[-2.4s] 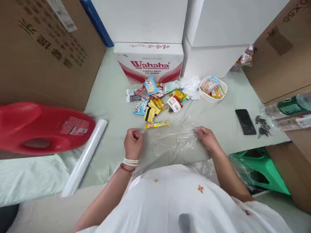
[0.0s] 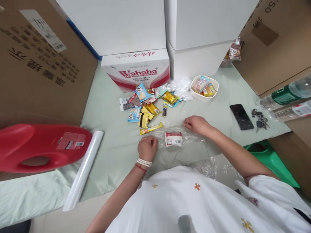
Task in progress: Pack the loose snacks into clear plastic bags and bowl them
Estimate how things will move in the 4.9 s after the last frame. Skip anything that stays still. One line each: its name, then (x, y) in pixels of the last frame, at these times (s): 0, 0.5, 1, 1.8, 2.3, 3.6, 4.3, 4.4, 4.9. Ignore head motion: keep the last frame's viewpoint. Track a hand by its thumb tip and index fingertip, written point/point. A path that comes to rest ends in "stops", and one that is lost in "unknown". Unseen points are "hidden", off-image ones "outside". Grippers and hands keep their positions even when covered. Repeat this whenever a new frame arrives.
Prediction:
clear plastic sheet: (175, 137) (171, 140) (172, 140) (175, 139) (161, 145) (208, 88) stops
red and white snack packet: (173, 139) (173, 140) (170, 139) (173, 138) (162, 145) (209, 88) (210, 91) stops
clear plastic sheet: hidden hidden hidden hidden hidden (183, 94) (192, 91) (186, 104) (181, 127)
left hand: (156, 138)/(155, 144) (155, 139)/(154, 132) (162, 139)/(162, 140) (173, 146)/(179, 139) (156, 149)/(160, 142) (144, 150)/(143, 147) (139, 152)/(140, 152) (144, 148)/(146, 148) (170, 131)/(168, 133)
right hand: (184, 125)/(185, 126) (171, 133)/(168, 136) (177, 148)/(167, 147) (181, 135)/(181, 138) (161, 152)/(158, 138) (207, 85)/(206, 83) (185, 98)/(189, 99) (185, 108)/(188, 109) (187, 125)/(191, 126)

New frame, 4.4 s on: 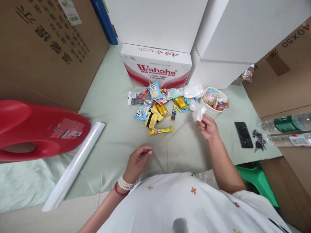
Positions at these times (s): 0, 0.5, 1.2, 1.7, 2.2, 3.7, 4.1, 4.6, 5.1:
clear plastic sheet: (199, 113) (190, 135) (179, 142) (178, 141) (171, 144) (173, 148) (175, 149) (171, 155) (170, 151)
left hand: (152, 150)/(152, 151) (182, 138)/(177, 139) (178, 141)/(172, 145) (178, 140)/(174, 141) (169, 133)/(166, 137) (163, 136)/(160, 140) (173, 143)/(170, 145) (157, 146)/(163, 146) (152, 156)/(157, 152)
right hand: (200, 117)/(201, 118) (199, 134)/(201, 136) (186, 142)/(187, 144) (187, 143)/(185, 144) (186, 147)/(187, 139) (185, 142)/(184, 144) (179, 141)/(180, 141) (189, 141)/(187, 143) (189, 142)/(186, 144)

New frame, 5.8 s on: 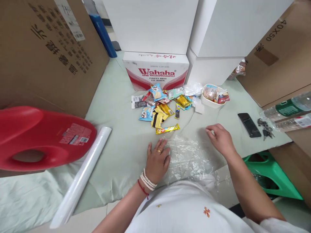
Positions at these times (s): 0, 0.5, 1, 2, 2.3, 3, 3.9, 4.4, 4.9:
red and cream snack packet: hidden (164, 97) (190, 111) (183, 152) (183, 152) (183, 152) (180, 143) stops
long yellow snack bar: (168, 129) (168, 129) (168, 129) (168, 129) (163, 130) (179, 149) (179, 153) (184, 150) (184, 150)
small dark candy stick: (177, 112) (177, 112) (177, 112) (177, 109) (169, 128) (187, 151) (182, 159) (186, 157) (186, 157)
light blue biscuit packet: (157, 92) (157, 92) (157, 92) (157, 92) (157, 92) (157, 92) (157, 92) (153, 91) (161, 117)
brown snack in red-edged wrapper: (150, 99) (150, 99) (150, 99) (150, 99) (150, 99) (150, 99) (150, 99) (150, 99) (149, 118)
golden snack packet: (166, 109) (166, 109) (166, 109) (166, 109) (166, 109) (166, 109) (166, 109) (166, 109) (156, 110)
left hand: (168, 155)/(171, 151) (173, 157)/(172, 145) (174, 158)/(171, 142) (173, 157)/(171, 142) (173, 156)/(171, 142) (172, 156)/(169, 140) (174, 160)/(173, 144) stops
right hand: (206, 131)/(204, 131) (166, 100)/(165, 98) (193, 108)/(195, 110) (178, 111)/(181, 111) (169, 132)/(169, 128) (187, 154)/(186, 149) (182, 152)/(179, 143) (151, 97)/(155, 84) (165, 118)/(157, 110)

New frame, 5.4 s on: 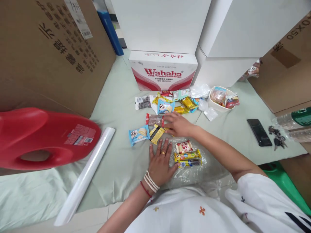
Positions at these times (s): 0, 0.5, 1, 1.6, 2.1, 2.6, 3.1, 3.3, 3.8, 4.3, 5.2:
clear plastic sheet: (192, 163) (191, 161) (195, 160) (192, 164) (188, 156) (178, 145) (188, 146) (190, 147) (188, 146) (190, 150) (195, 152)
long yellow snack bar: (188, 155) (188, 155) (188, 155) (181, 157) (189, 155) (185, 150) (191, 149) (192, 150) (194, 149) (196, 148) (193, 151)
small dark candy stick: (190, 163) (190, 163) (190, 163) (185, 163) (191, 165) (189, 153) (191, 154) (192, 154) hidden hidden (193, 155)
golden snack packet: (165, 115) (171, 118) stops
golden snack packet: (189, 103) (169, 106) (178, 108) stops
left hand: (178, 162)/(172, 144) (177, 162)/(174, 145) (177, 162)/(173, 144) (172, 158)/(171, 145) (167, 168)/(170, 168) (159, 148)/(157, 145) (185, 151)/(188, 145) (185, 151)/(188, 146) (183, 153)/(182, 156) (179, 148)/(170, 136) (186, 161)/(189, 148)
right hand: (166, 132)/(162, 129) (173, 103)/(174, 101) (194, 95)/(193, 94) (187, 170)/(181, 154) (208, 173)/(202, 173) (193, 139)/(191, 140) (195, 143)/(193, 143) (190, 136)/(186, 126) (187, 156)/(184, 156) (187, 158)/(182, 157) (212, 147)/(206, 145)

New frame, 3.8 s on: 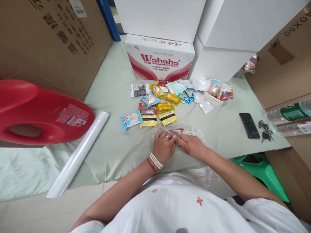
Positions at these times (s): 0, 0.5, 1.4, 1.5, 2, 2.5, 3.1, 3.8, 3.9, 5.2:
clear plastic sheet: (180, 135) (182, 139) (187, 140) (185, 139) (182, 139) (174, 132) (174, 131) (187, 131) (184, 134) hidden
red and cream snack packet: (176, 133) (177, 136) (178, 134) (178, 135) (179, 134) (175, 130) (174, 130) (185, 131) (181, 134) hidden
long yellow snack bar: (186, 138) (188, 137) (185, 140) (184, 140) (184, 140) (178, 138) (171, 135) (188, 127) (184, 130) hidden
small dark candy stick: hidden hidden (185, 143) (184, 144) (184, 143) hidden hidden (190, 134) (185, 139) hidden
left hand: (174, 141)/(174, 143) (171, 136)/(162, 124) (177, 148)/(181, 137) (177, 148)/(181, 137) (178, 147)/(181, 138) (165, 159)/(176, 150) (159, 141)/(167, 134) (175, 135)/(170, 125) (183, 136)/(178, 127) (168, 144)/(171, 138)
right hand: (178, 143)/(176, 144) (179, 146)/(174, 145) (202, 134)/(198, 133) (207, 131)/(207, 129) (194, 137)/(193, 139) (174, 144)/(174, 133) (178, 136)/(173, 132) (189, 126)/(184, 127) (188, 126)/(181, 129) unknown

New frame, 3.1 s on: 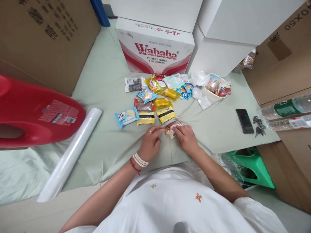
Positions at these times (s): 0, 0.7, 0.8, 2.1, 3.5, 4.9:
clear plastic sheet: (173, 129) (192, 129) (189, 133) hidden (228, 84) (228, 84)
red and cream snack packet: (173, 127) (189, 130) (187, 132) hidden (226, 84) (226, 84)
long yellow snack bar: (170, 133) (192, 125) (190, 129) hidden (229, 85) (229, 85)
small dark candy stick: hidden (190, 131) (185, 136) hidden hidden hidden
clear plastic sheet: (205, 102) (205, 102) (205, 102) (205, 102) (173, 131) (185, 135)
left hand: (158, 139)/(166, 131) (175, 132)/(169, 122) (183, 133)/(177, 124) (168, 141)/(170, 136) (170, 132)/(167, 132) (179, 140)/(174, 143)
right hand: (177, 133)/(172, 129) (188, 123)/(183, 124) (187, 124)/(181, 126) unknown

